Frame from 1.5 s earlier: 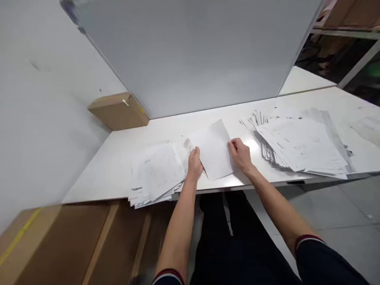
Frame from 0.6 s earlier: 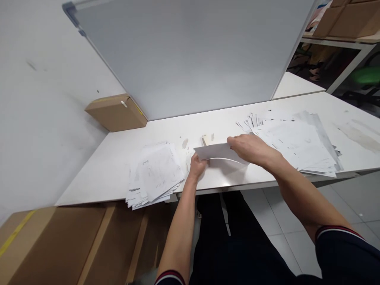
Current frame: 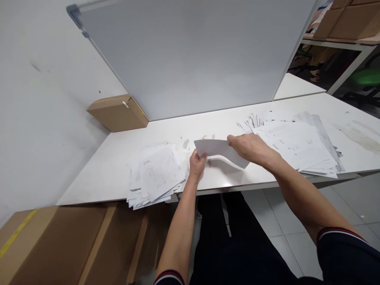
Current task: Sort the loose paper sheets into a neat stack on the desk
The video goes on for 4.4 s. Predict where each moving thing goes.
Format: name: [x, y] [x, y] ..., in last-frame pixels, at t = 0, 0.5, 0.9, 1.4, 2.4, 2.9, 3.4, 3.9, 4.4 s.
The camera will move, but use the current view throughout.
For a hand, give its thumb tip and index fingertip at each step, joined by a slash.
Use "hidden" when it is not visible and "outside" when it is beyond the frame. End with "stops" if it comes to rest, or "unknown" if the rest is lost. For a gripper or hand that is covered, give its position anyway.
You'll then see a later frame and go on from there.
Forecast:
blank white paper sheets: [221, 151] [218, 142] [235, 171] [235, 164] [190, 168] [165, 170] stops
faintly printed paper sheets: hidden hidden hidden hidden hidden [292, 145] [269, 143] [222, 158] [222, 161]
left hand: [206, 153]/[204, 149] [204, 151]/[204, 149] [203, 151]/[204, 145] [205, 157]/[210, 145] unknown
right hand: [233, 144]/[233, 145] [231, 148]/[228, 149] [244, 166]/[244, 170] [243, 160]/[243, 165] unknown

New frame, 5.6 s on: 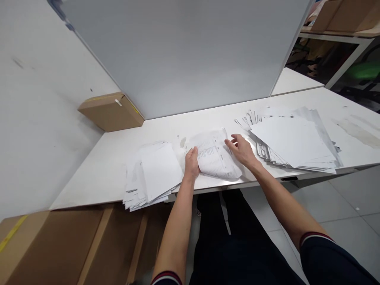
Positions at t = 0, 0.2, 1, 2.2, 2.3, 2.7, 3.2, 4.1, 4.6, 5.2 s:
faintly printed paper sheets: [214, 154] [210, 152] [221, 148] [214, 137] [214, 140] [213, 142] [237, 168] [234, 163] [199, 169] [158, 172]
left hand: [198, 146]/[202, 145] [192, 145]/[196, 142] [206, 154]/[205, 147] [199, 149]/[197, 142] [200, 149]/[200, 144] [199, 149]/[201, 148] [197, 152]/[199, 144] [201, 156]/[207, 144] unknown
right hand: [227, 142]/[229, 140] [228, 148]/[231, 153] [235, 146]/[239, 148] [232, 140]/[232, 143] [230, 144]/[229, 146] [225, 149]/[223, 147] [244, 165]/[243, 168] [242, 160]/[239, 161] [211, 161]/[206, 158] [240, 140]/[242, 135]

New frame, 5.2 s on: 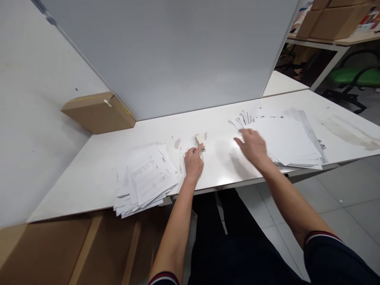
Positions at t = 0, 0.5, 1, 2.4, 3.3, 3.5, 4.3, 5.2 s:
blank-backed worksheet set: [282, 139] [260, 137] [219, 156] [211, 153] [212, 143] [223, 147] [230, 167] [228, 162]
left hand: [197, 156]/[202, 145] [203, 155]/[204, 146] [204, 153]/[205, 150] [197, 149]/[199, 152] [196, 152]/[188, 146] [203, 155]/[195, 145] [190, 153]/[191, 149] [195, 156]/[202, 146]
right hand: [233, 140]/[236, 136] [262, 137]/[260, 140] [247, 139]/[248, 138] [224, 141]/[226, 138] [229, 139]/[225, 141] [243, 145]/[235, 148] [232, 154]/[233, 159] [230, 154]/[231, 157]

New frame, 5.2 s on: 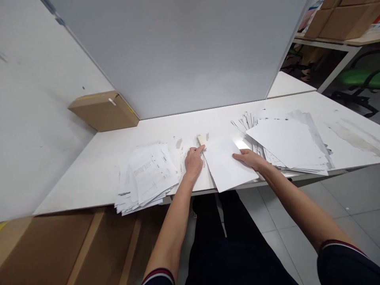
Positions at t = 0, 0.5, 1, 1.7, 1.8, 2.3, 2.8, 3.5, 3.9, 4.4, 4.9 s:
blank-backed worksheet set: [229, 164] [182, 170] [155, 173] stops
blank-backed worksheet set: hidden hidden [283, 144] [257, 129] [238, 131] [216, 154] [211, 155] [213, 150] [212, 146] [216, 149] [217, 157]
right hand: [231, 155]/[232, 159] [189, 155]/[189, 160] [194, 151]/[198, 154] [263, 134]/[261, 138] [250, 141]/[247, 147] [258, 140]/[263, 140] [297, 114]/[287, 130] [224, 145]/[226, 143] [226, 146]/[224, 143] [229, 143]/[232, 147] [235, 150]/[228, 154]

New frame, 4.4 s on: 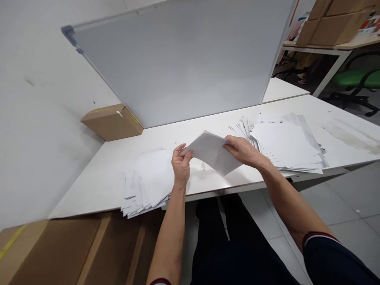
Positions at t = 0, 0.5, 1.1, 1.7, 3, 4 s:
blank-backed worksheet set: [212, 151] [214, 160] [230, 173] [226, 167] [158, 175] [158, 175]
grid-printed worksheet set: hidden hidden hidden hidden [278, 145] [213, 164]
left hand: [191, 152]/[186, 146] [204, 163]/[203, 166] [196, 157]/[196, 154] [197, 160]/[202, 150] unknown
right hand: [225, 146]/[227, 150] [230, 153]/[224, 157] [233, 163]/[234, 166] [230, 160]/[232, 162] [210, 150]/[212, 152] [228, 148]/[226, 155]

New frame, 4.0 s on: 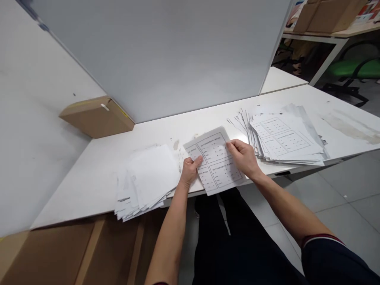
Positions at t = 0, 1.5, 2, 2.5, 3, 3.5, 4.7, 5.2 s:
grid-printed worksheet set: [214, 161] [219, 163] [214, 160] [209, 146] [215, 148] [223, 154] [225, 162] [190, 168]
left hand: [203, 157]/[204, 151] [199, 151]/[203, 151] [197, 151]/[199, 148] [197, 150]/[197, 146] [203, 158]/[195, 148] [194, 150]/[196, 148] [195, 156]/[201, 145] unknown
right hand: [230, 142]/[228, 150] [225, 143]/[230, 148] [223, 151]/[222, 151] [222, 147]/[217, 142] [234, 142]/[233, 145] [232, 146]/[235, 151] [232, 153]/[233, 155] unknown

